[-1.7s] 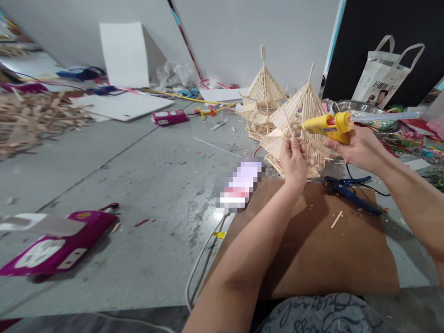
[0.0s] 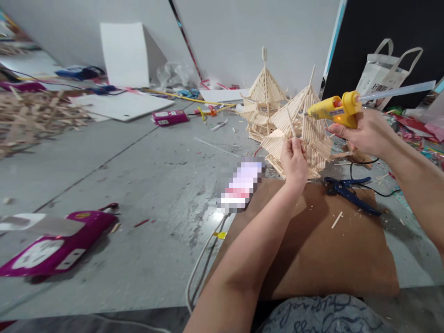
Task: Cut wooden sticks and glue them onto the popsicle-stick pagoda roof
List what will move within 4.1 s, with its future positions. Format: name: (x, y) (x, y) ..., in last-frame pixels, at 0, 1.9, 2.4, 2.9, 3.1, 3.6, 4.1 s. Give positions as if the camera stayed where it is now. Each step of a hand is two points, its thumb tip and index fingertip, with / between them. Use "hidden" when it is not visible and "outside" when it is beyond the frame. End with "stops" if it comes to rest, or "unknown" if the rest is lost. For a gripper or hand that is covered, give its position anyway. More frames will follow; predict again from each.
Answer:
yellow hot glue gun: (336, 109) (365, 116) (370, 145) (363, 152) (364, 154) (361, 159) (368, 167)
right hand: (246, 132)/(253, 134) (278, 137)/(278, 142) (289, 152)/(287, 158) (282, 155)/(284, 166) (285, 156)/(291, 166) (287, 158)/(295, 167) (267, 134)/(269, 139)

